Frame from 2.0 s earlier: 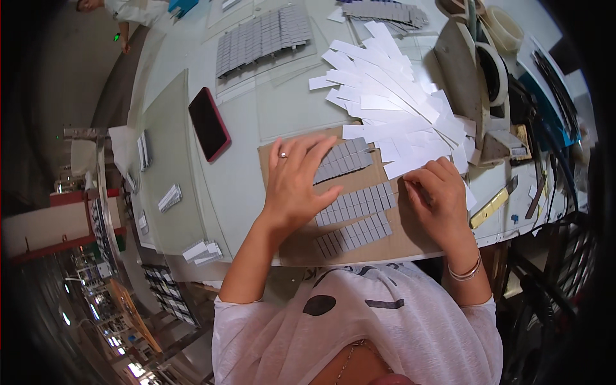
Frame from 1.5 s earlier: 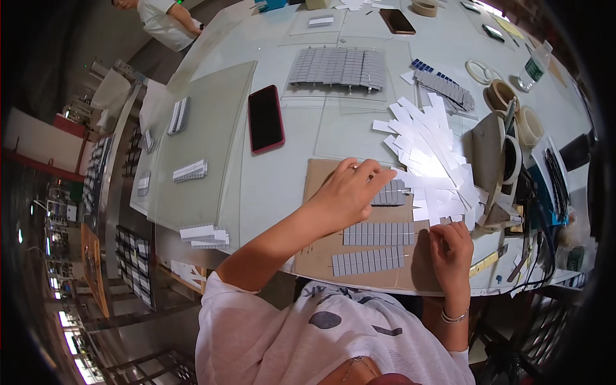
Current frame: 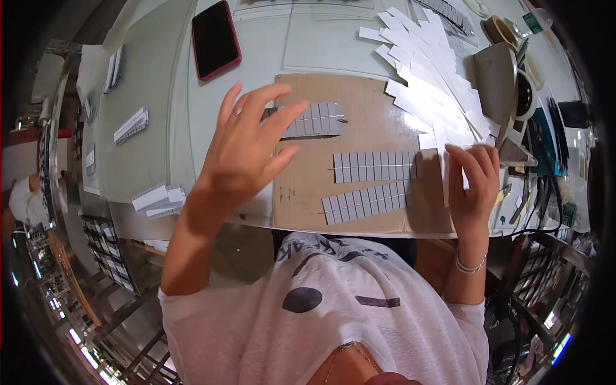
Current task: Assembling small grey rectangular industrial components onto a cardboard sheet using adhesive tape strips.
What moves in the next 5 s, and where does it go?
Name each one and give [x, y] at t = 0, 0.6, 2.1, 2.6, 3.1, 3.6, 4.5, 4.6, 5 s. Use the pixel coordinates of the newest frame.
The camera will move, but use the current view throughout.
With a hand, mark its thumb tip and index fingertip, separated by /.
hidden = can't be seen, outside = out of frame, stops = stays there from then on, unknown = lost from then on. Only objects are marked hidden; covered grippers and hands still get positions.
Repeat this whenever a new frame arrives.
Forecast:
white adhesive tape strip: hidden hidden hidden [495, 181] [400, 263] [396, 241] [454, 213] [473, 214] [438, 111]
left hand: [288, 146]/[305, 105] [326, 200]/[336, 171] [320, 218]/[317, 198] [318, 221]/[324, 206] [325, 218]/[330, 205] [320, 203]/[321, 184] [246, 152]/[239, 116] [249, 149]/[243, 114] [246, 148]/[246, 117]
right hand: [455, 163]/[452, 149] [409, 221]/[421, 194] [482, 232]/[484, 222] [504, 222]/[497, 210] [426, 254]/[428, 252] [427, 236]/[430, 231] [473, 200]/[468, 191] [482, 173]/[474, 173] [426, 115]/[420, 104]

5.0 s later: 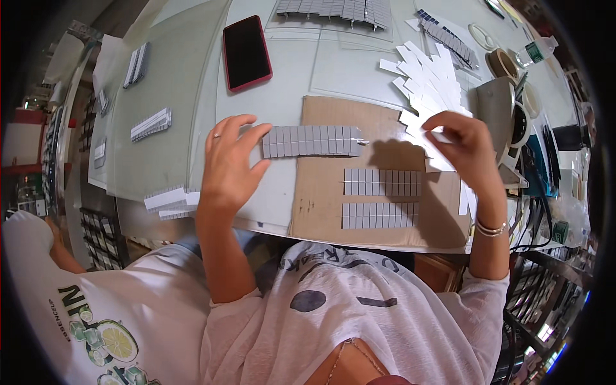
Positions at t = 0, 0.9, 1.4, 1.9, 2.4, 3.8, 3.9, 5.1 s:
grey segmented strip with blue underside: hidden hidden hidden hidden hidden [325, 142] [325, 142] [263, 156]
white adhesive tape strip: [441, 138] [379, 134] [378, 133] [372, 135] [418, 130] [471, 203] [471, 203] [454, 210]
left hand: [263, 163]/[266, 133] [254, 153]/[252, 147] [252, 148]/[250, 147] [250, 151]/[248, 149] [250, 150]/[250, 133] [331, 158]/[334, 131] [332, 158]/[333, 132] [265, 169]/[255, 115]
right hand: [430, 141]/[426, 131] [370, 142]/[374, 136] [368, 143]/[372, 137] [363, 144]/[372, 138] [405, 142]/[404, 134] [452, 195]/[451, 190] [452, 195]/[451, 190] [433, 203]/[432, 196]

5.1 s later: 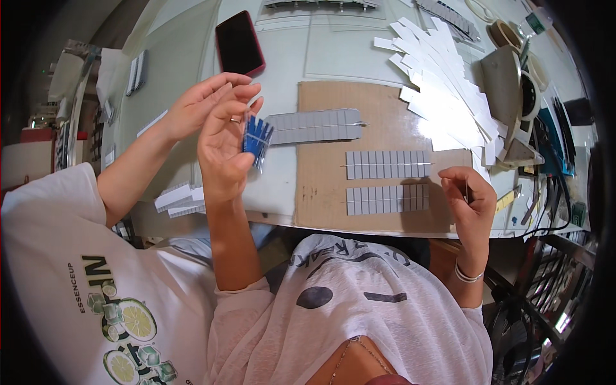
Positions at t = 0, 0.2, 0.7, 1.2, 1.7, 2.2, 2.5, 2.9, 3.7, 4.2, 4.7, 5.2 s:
grey segmented strip with blue underside: [257, 142] [233, 162] [367, 210] [406, 201] [406, 194] [394, 196] [383, 199] stops
white adhesive tape strip: [467, 193] [471, 197] [480, 208] [488, 221] [481, 225] [480, 216] [475, 213] [472, 214] [475, 217] stops
left hand: [260, 156]/[250, 104] [217, 186]/[217, 124] [370, 228]/[370, 193] [402, 214]/[409, 189] [401, 207]/[409, 183] [395, 218]/[399, 192] [344, 196]/[346, 185] [328, 180]/[328, 160] [347, 143]/[371, 87] [347, 128]/[366, 88] [322, 154]/[328, 131] [315, 177]/[316, 162]
right hand: [445, 185]/[443, 178] [450, 186]/[446, 180] [457, 196]/[455, 192] [469, 209]/[468, 202] [465, 213]/[464, 207] [463, 207]/[463, 202] [457, 207]/[456, 202] stops

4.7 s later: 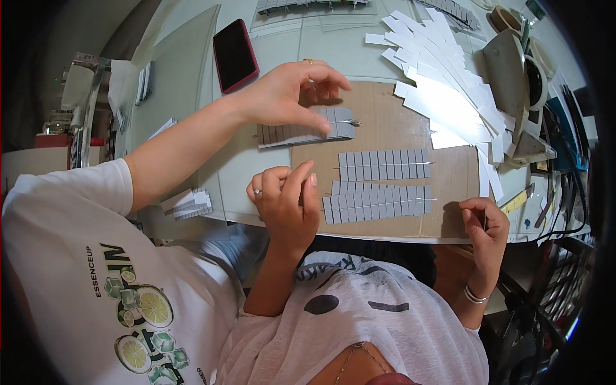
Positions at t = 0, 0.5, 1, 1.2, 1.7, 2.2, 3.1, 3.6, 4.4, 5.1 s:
white adhesive tape strip: [485, 220] [485, 219] [482, 220] [483, 219] [483, 218] [501, 208] [471, 236] [471, 236] [470, 233] [469, 232]
left hand: [318, 156]/[323, 133] [311, 179]/[312, 165] [313, 181]/[312, 167] [312, 178]/[312, 165] [310, 178]/[310, 168] [304, 174]/[305, 168] [308, 174]/[308, 168] [306, 174]/[309, 166] [317, 170]/[317, 165] [315, 176]/[316, 171]
right hand: [463, 215]/[463, 209] [463, 213]/[463, 207] [461, 215]/[461, 210] [461, 213]/[460, 208] [461, 210]/[460, 205] [544, 178]/[535, 148] [501, 202]/[476, 199] stops

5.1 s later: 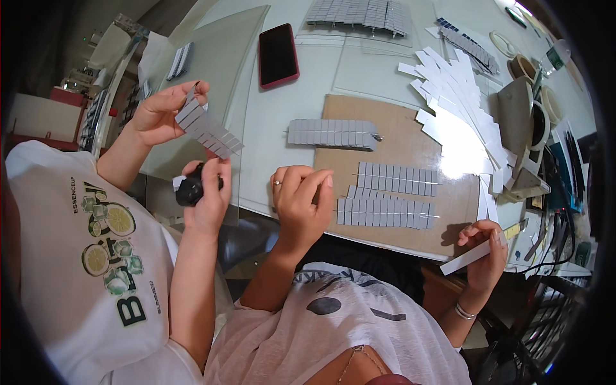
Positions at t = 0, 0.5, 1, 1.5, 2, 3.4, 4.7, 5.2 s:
white adhesive tape strip: [466, 259] [466, 261] [469, 262] [471, 263] [471, 264] [474, 268] [480, 269] [475, 270]
left hand: [326, 180]/[328, 175] [326, 183]/[327, 176] [326, 180]/[328, 173] [327, 184]/[330, 176] [327, 189]/[331, 181] [387, 186]/[383, 193] [285, 208]/[295, 195] [295, 211]/[303, 201]

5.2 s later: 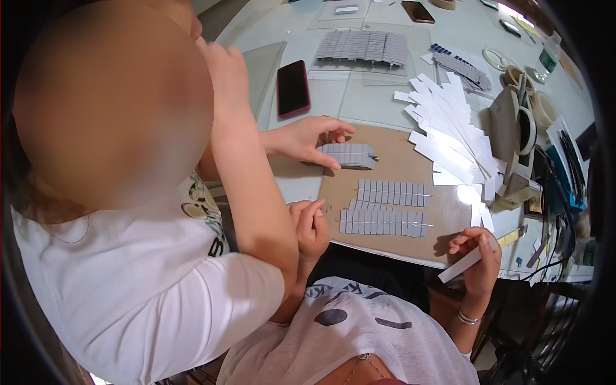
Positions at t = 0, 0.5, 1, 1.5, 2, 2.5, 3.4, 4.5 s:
white adhesive tape strip: [461, 266] [459, 268] [459, 265] [464, 258] [468, 243] [472, 237] [452, 263] [436, 267]
left hand: [313, 212]/[319, 204] [315, 214]/[321, 205] [314, 211]/[319, 202] [315, 212]/[319, 202] [311, 219]/[314, 206] [303, 223]/[306, 208] [328, 216]/[329, 200] [393, 236]/[406, 205]
right hand: [484, 235]/[465, 233] [482, 237]/[462, 235] [482, 235]/[462, 233] [478, 226]/[457, 230] [478, 209]/[456, 216] [479, 202]/[458, 209] [479, 250]/[474, 247] [460, 256]/[452, 260]

